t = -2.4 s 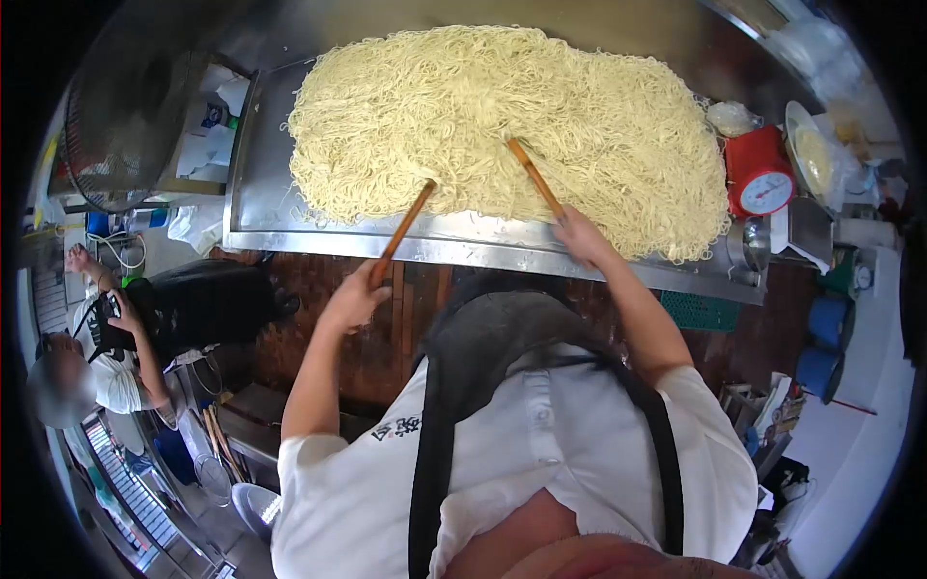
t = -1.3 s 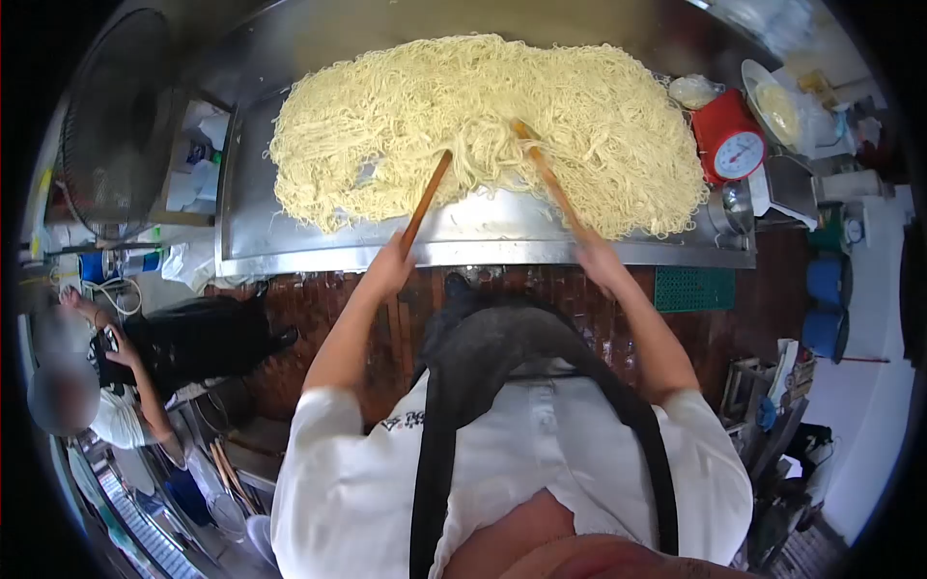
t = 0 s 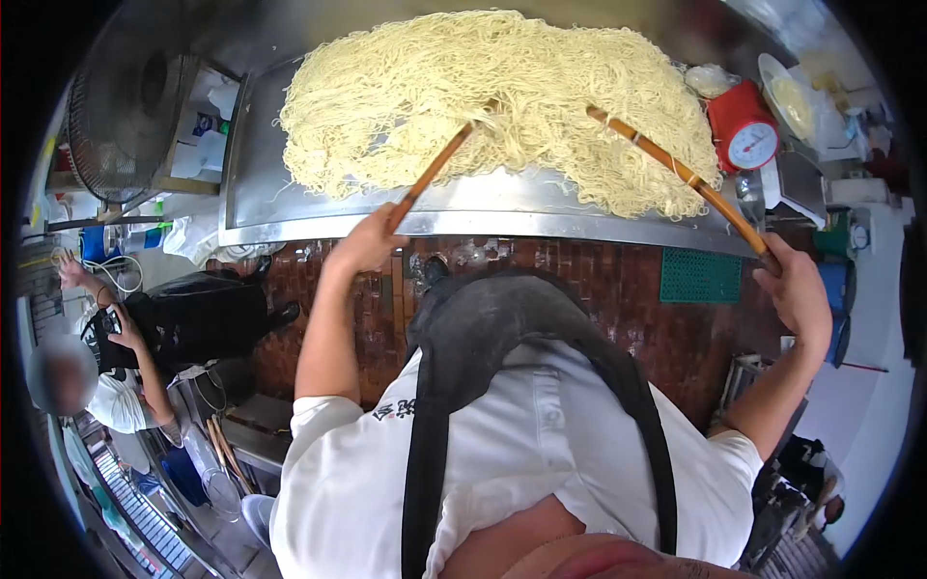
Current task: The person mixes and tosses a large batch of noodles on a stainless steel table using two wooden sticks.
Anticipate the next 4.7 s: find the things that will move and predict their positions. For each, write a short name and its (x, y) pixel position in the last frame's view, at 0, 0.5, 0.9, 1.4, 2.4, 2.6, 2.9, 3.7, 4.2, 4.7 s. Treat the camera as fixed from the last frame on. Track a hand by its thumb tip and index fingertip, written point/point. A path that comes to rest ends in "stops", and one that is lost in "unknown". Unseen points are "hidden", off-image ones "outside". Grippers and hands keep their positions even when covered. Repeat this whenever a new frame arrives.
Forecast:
reddish-brown wooden stick: (432, 171) (322, 190) (364, 211) (374, 206) (374, 198) stops
bamboo stick with dark bands: (691, 178) (744, 148) (604, 164) (547, 179) (541, 173) stops
left hand: (403, 238)/(394, 211) (279, 280)/(278, 256) (327, 286)/(321, 268) (347, 281)/(339, 266) (349, 275)/(336, 261) (347, 275)/(335, 262) (347, 271)/(335, 259) (347, 266)/(335, 255) stops
right hand: (766, 277)/(766, 238) (841, 299)/(846, 232) (700, 249)/(696, 211) (600, 240)/(604, 218) (590, 241)/(596, 216) (590, 239)/(596, 213) (596, 233)/(600, 209) stops

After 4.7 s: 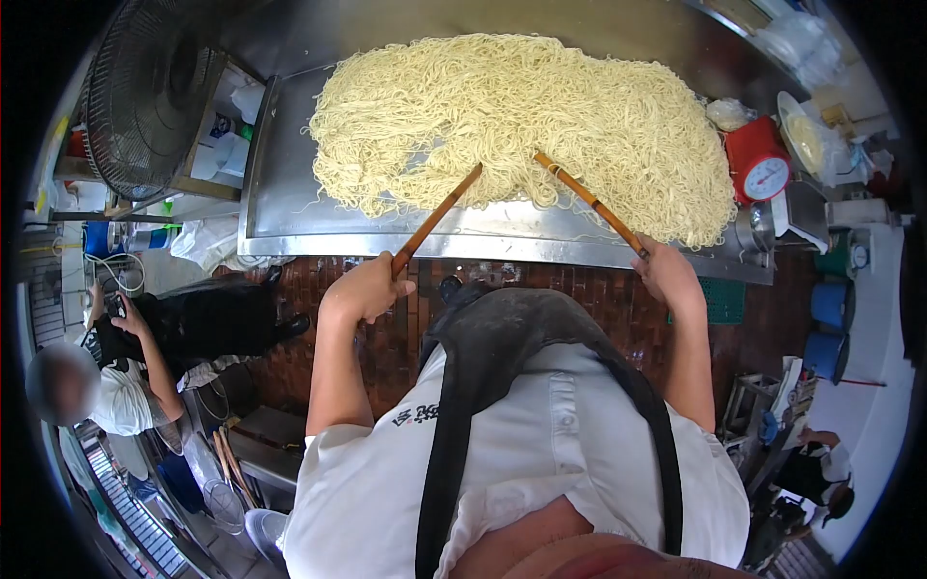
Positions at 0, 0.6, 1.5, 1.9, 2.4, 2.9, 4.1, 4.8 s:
reddish-brown wooden stick: (435, 217) (434, 219) (434, 217) (435, 217) (434, 218) (433, 219) (433, 219) (478, 228)
bamboo stick with dark bands: (594, 204) (591, 204) (590, 201) (590, 201) (589, 202) (587, 199) (586, 201) (552, 216)
left hand: (409, 286)/(388, 276) (410, 287)/(391, 279) (411, 284)/(389, 276) (412, 283)/(389, 276) (412, 283)/(389, 276) (411, 283)/(389, 278) (411, 281)/(388, 276) (473, 244)/(489, 242)
right hand: (640, 262)/(643, 238) (636, 263)/(640, 240) (634, 260)/(638, 235) (635, 259)/(639, 235) (634, 259)/(638, 236) (633, 257)/(637, 234) (631, 258)/(634, 237) (574, 239)/(549, 219)

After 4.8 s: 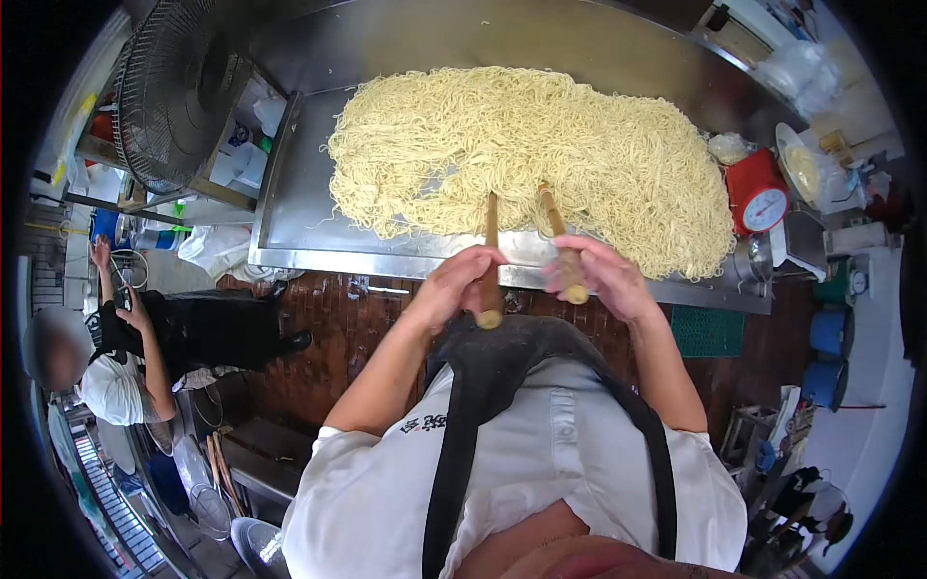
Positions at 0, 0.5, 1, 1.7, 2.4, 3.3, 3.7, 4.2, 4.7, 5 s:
reddish-brown wooden stick: (491, 249) (527, 246) (524, 249) (528, 246) (538, 257) (489, 252) (433, 227) (449, 184) (377, 194) (422, 210)
bamboo stick with dark bands: (561, 240) (561, 239) (556, 241) (560, 243) (564, 252) (578, 253) (647, 255) (643, 171) (571, 148) (594, 178)
left hand: (486, 264)/(501, 263) (520, 298)/(539, 237) (517, 255)/(523, 235) (298, 163)/(337, 127) (583, 127)/(588, 122) (489, 249)/(508, 263) (409, 310)/(414, 284) (427, 283)/(417, 262) (359, 272)/(343, 251) (390, 273)/(391, 249)
right hand: (580, 262)/(557, 243) (525, 284)/(553, 239) (528, 278)/(550, 240) (538, 273)/(543, 254) (536, 290)/(538, 273) (593, 273)/(581, 267) (684, 338)/(677, 291) (665, 293)/(669, 280) (658, 190)/(657, 174) (664, 242)/(669, 226)

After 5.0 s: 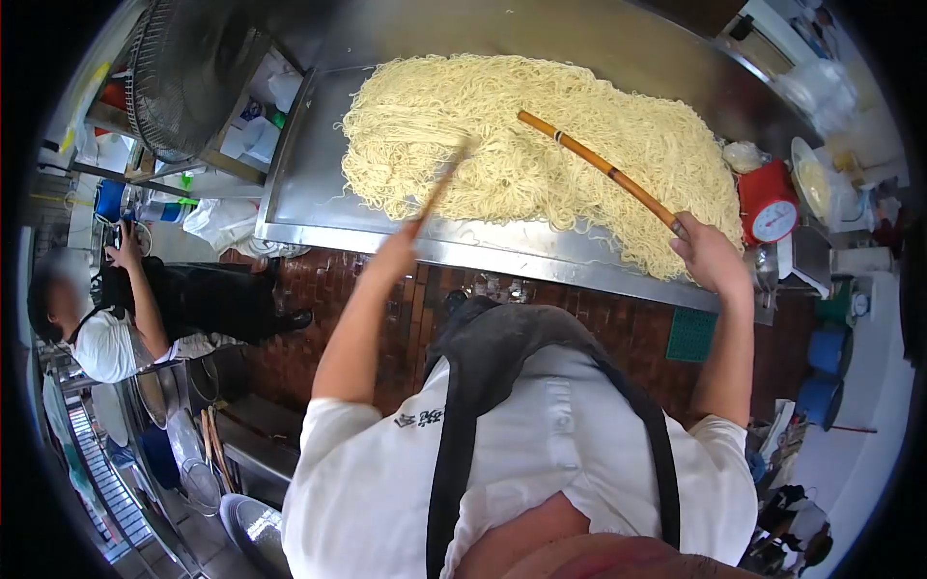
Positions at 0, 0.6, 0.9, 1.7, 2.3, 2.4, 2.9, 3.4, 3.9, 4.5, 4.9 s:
reddish-brown wooden stick: (436, 193) (425, 153) (406, 174) (433, 174) (402, 184) (437, 158) (461, 138) (453, 201) (430, 184) (437, 188) (442, 150)
bamboo stick with dark bands: (613, 172) (509, 112) (512, 154) (520, 169) (586, 163) (547, 138) (567, 139) (555, 200) (554, 207) (567, 178) (548, 177)
large pile of yellow noodles: (540, 153) (508, 134) (482, 131) (503, 136) (513, 130) (521, 135) (532, 130) (538, 145) (555, 144) stops
left hand: (400, 253)/(402, 229) (413, 191)/(412, 170) (400, 223)/(396, 202) (432, 206)/(432, 186) (377, 233)/(383, 206) (428, 188)/(428, 165) (462, 182)/(456, 158) (439, 253)/(436, 233) (436, 240)/(431, 217) (437, 249)/(430, 228) (446, 218)/(437, 193)
right hand: (678, 242)/(683, 226) (523, 139)/(527, 132) (508, 175)/(518, 172) (516, 198)/(529, 193) (612, 200)/(610, 187) (554, 153)/(554, 148) (561, 164)/(567, 151) (560, 231)/(565, 220) (566, 250)/(571, 238) (571, 221)/(576, 213) (549, 216)/(557, 207)

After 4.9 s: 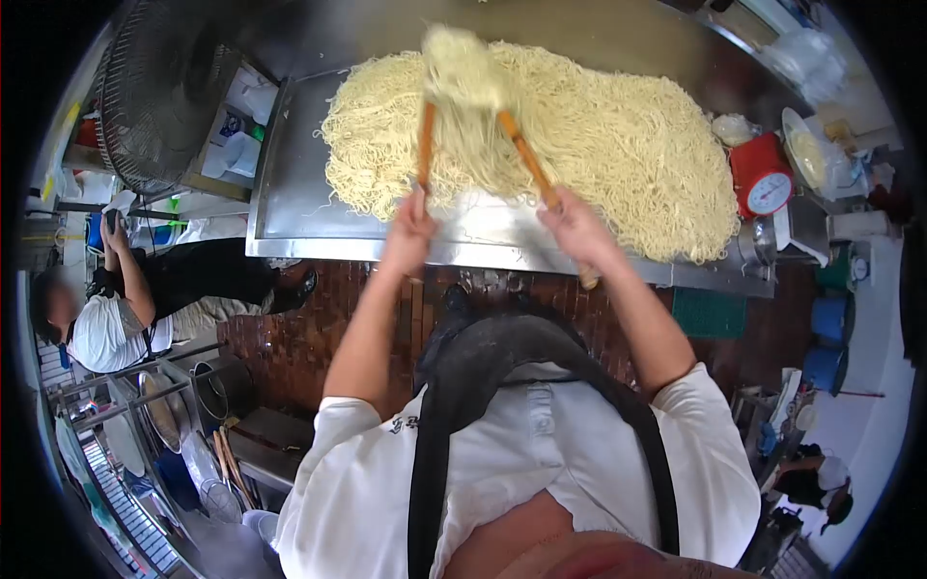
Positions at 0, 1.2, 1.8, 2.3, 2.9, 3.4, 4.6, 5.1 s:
reddish-brown wooden stick: (424, 152) (441, 211) (438, 187) (403, 178) (433, 170) (396, 136) (387, 229) (413, 191)
bamboo stick with dark bands: (536, 171) (687, 187) (525, 179) (506, 147) (524, 143) (539, 141) (671, 228) (636, 111)
large pile of yellow noodles: (533, 139) (556, 132) (513, 137) (488, 117) (508, 127) (509, 118) (530, 130) (503, 135)
left hand: (435, 222)/(423, 196) (427, 279)/(429, 250) (430, 242)/(425, 222) (394, 252)/(395, 225) (429, 219)/(428, 199) (407, 203)/(405, 173) (362, 298)/(367, 270) (387, 244)/(388, 218)
right hand: (541, 212)/(547, 201) (700, 266)/(702, 254) (534, 220)/(542, 219) (511, 199)/(522, 188) (539, 197)/(547, 191) (548, 207)/(554, 197) (694, 291)/(696, 276) (713, 205)/(713, 177)

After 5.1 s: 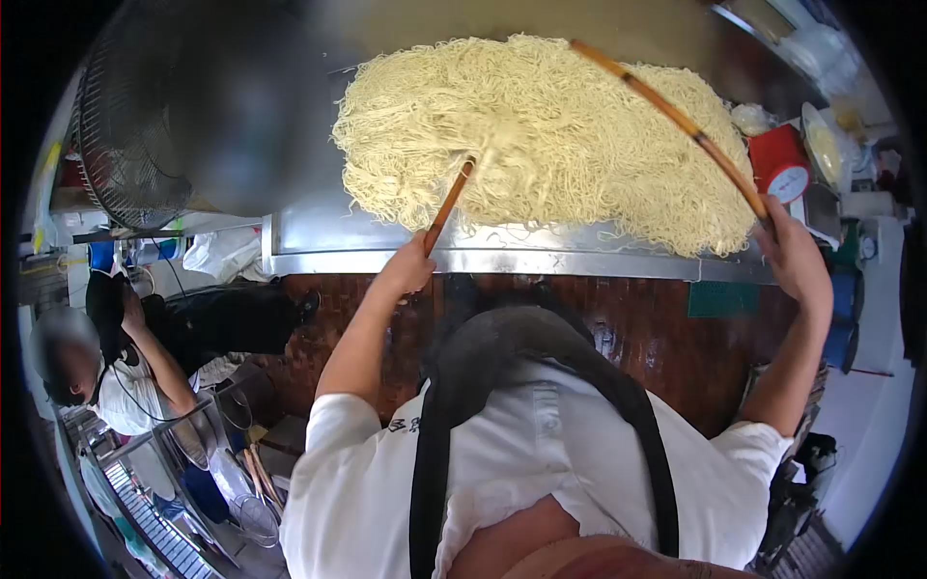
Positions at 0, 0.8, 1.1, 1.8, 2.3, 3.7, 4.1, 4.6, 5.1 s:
reddish-brown wooden stick: (449, 203) (393, 188) (392, 169) (346, 188) (363, 186) (391, 183) (340, 216) (381, 165) (316, 199)
bamboo stick with dark bands: (692, 130) (484, 119) (490, 83) (437, 122) (410, 147) (432, 143) (515, 132) (471, 128) (533, 107)
large pile of yellow noodles: (542, 140) (504, 127) (494, 122) (488, 128) (481, 129) (505, 130) (504, 123) (513, 131) (491, 127)
left hand: (426, 261)/(423, 232) (406, 200)/(400, 186) (404, 196)/(400, 175) (339, 250)/(333, 232) (375, 212)/(371, 200) (403, 209)/(394, 193) (343, 268)/(333, 244) (396, 219)/(386, 203) (323, 266)/(317, 246)
right hand: (762, 232)/(763, 203) (488, 155)/(499, 155) (500, 142)/(511, 135) (467, 162)/(477, 159) (418, 171)/(430, 172) (433, 174)/(441, 164) (546, 194)/(554, 184) (490, 170)/(496, 159) (574, 169)/(582, 162)

